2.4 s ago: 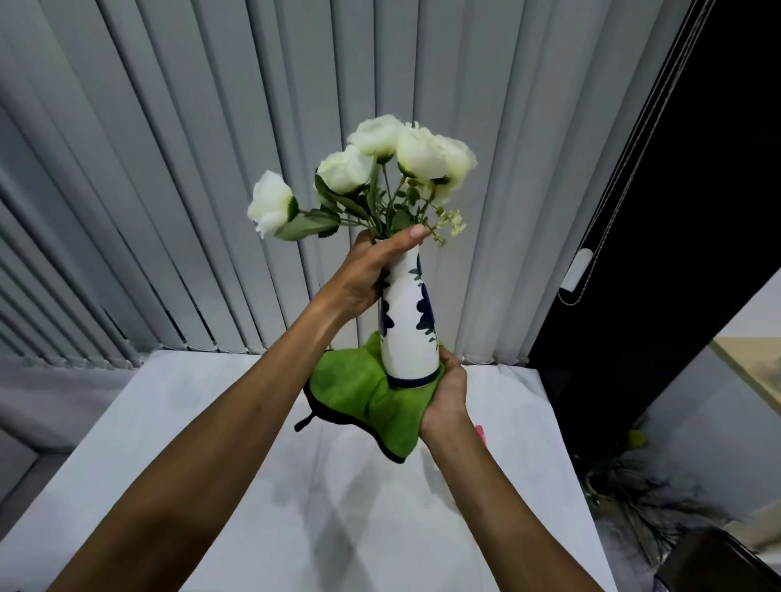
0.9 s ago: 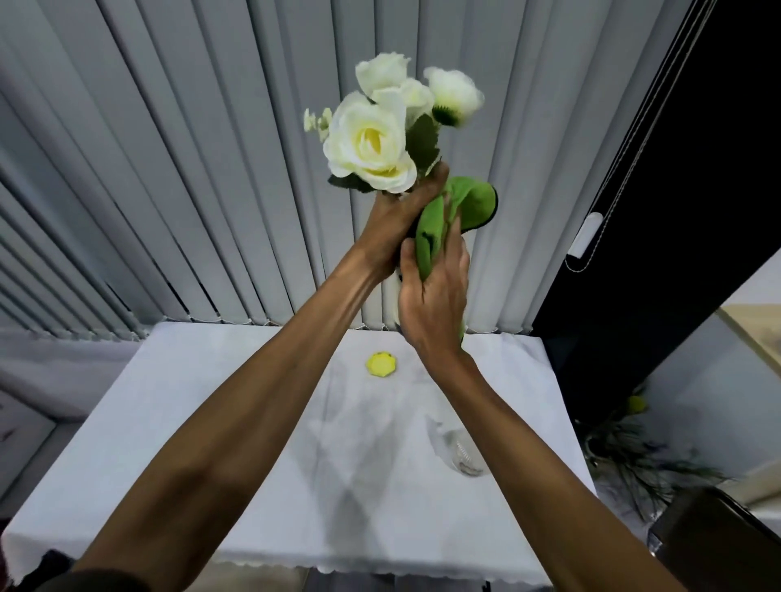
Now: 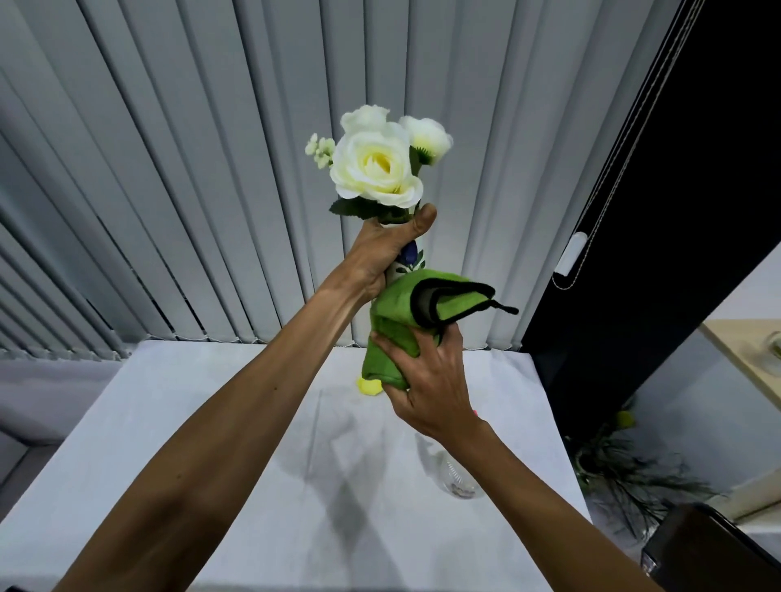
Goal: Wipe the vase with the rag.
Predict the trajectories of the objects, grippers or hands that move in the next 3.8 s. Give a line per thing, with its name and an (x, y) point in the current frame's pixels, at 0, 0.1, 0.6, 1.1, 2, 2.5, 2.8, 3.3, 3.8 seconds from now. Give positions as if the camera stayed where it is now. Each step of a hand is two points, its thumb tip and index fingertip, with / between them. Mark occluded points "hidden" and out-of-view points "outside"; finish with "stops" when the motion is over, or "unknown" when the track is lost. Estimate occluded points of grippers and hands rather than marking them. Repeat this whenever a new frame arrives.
blue and white vase with white roses: (405, 266) (407, 267) (408, 275) (405, 273) (389, 262) (398, 272) (394, 263) (387, 247) (381, 226)
green rag with black trim: (417, 320) (422, 324) (422, 356) (424, 365) (450, 392) (450, 350) (383, 299) (372, 345) (374, 317)
left hand: (432, 212)/(417, 231) (435, 211)/(422, 226) (433, 201)/(414, 221) (431, 193)/(412, 213) (403, 179)/(412, 203) (417, 186)/(433, 214) unknown
right hand: (386, 367)/(378, 329) (383, 373)/(378, 337) (384, 393)/(389, 362) (394, 392)/(400, 369) (459, 319)/(446, 324) (454, 253)/(434, 255) (421, 210)/(441, 198) (385, 294)/(387, 269) (370, 285)/(421, 235)

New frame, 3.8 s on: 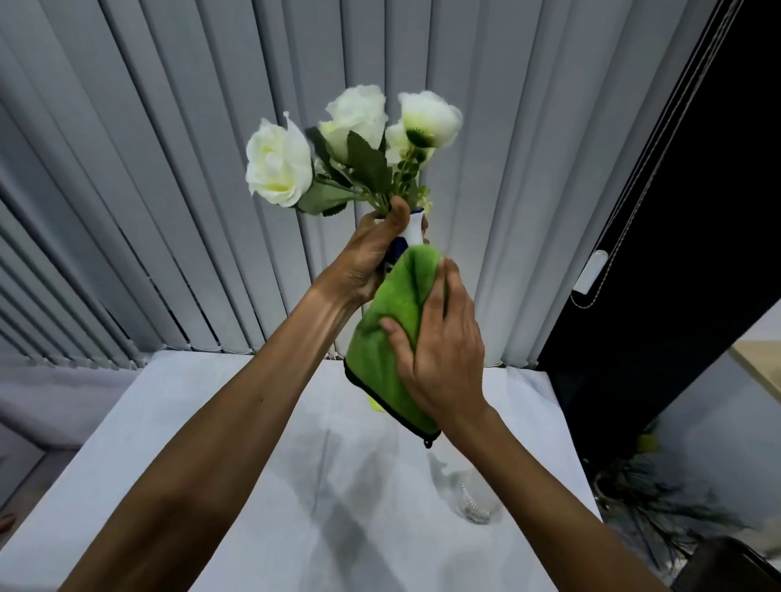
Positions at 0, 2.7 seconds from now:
blue and white vase with white roses: (402, 250) (369, 331)
green rag with black trim: (393, 342) (411, 415)
left hand: (424, 203)/(433, 231) (373, 258)/(373, 279)
right hand: (389, 309)/(442, 258) (422, 401)/(410, 385)

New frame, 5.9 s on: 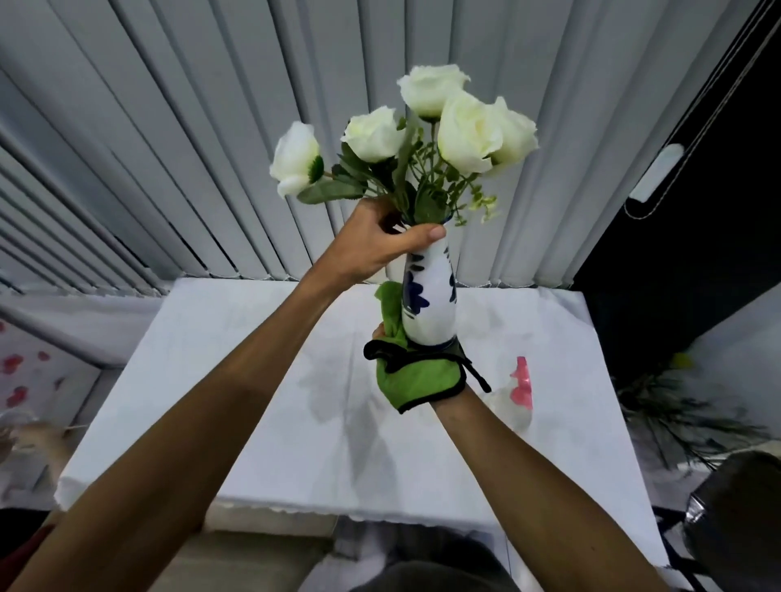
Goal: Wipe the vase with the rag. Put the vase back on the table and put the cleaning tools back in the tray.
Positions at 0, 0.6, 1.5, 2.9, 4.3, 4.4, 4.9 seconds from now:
blue and white vase with white roses: (427, 281) (416, 298) (384, 305) (407, 301) stops
green rag with black trim: (415, 366) (422, 424) (365, 436) (380, 443) (386, 440) stops
left hand: (443, 227)/(438, 217) (436, 266)/(423, 245) (393, 267)/(385, 247) (419, 283)/(408, 275) (377, 419)/(341, 435) (379, 424)/(342, 441) (370, 427)/(365, 427)
right hand: (405, 396)/(384, 389) (418, 369)/(413, 398) (374, 414)/(368, 408) (402, 485)/(403, 439) (391, 472)/(400, 430) (393, 471)/(400, 429) (403, 459)/(405, 421)

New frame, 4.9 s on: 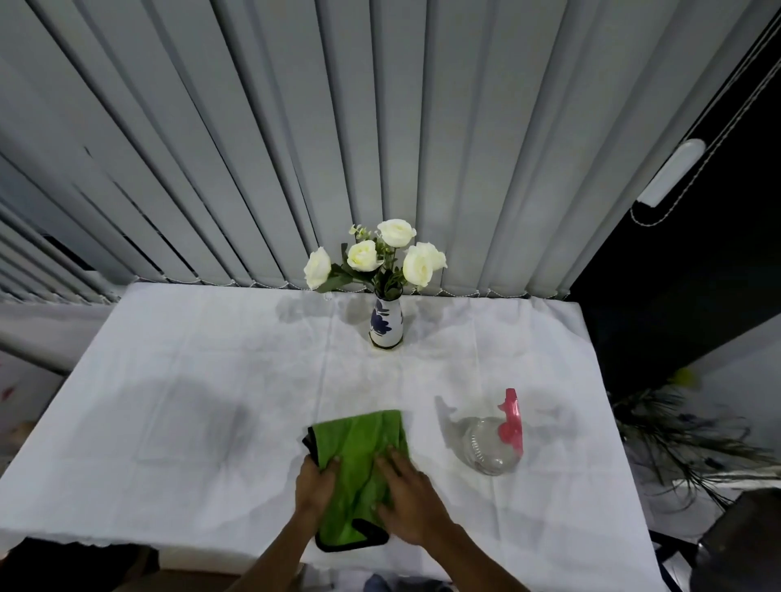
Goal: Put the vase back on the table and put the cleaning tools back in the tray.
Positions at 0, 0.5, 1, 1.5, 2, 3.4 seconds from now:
green rag with black trim: (355, 476) (357, 476) (363, 487) (471, 453) outside outside
clear spray bottle with pink nozzle: (495, 439) (495, 439) (493, 440) (572, 464) outside outside
left hand: (336, 462)/(332, 460) (337, 460)/(334, 450) (344, 459)/(344, 448) (457, 418)/(468, 407) outside outside
right hand: (372, 504)/(377, 455) (483, 449)/(533, 436) (484, 413)/(498, 392) (587, 436)/(590, 413) outside outside

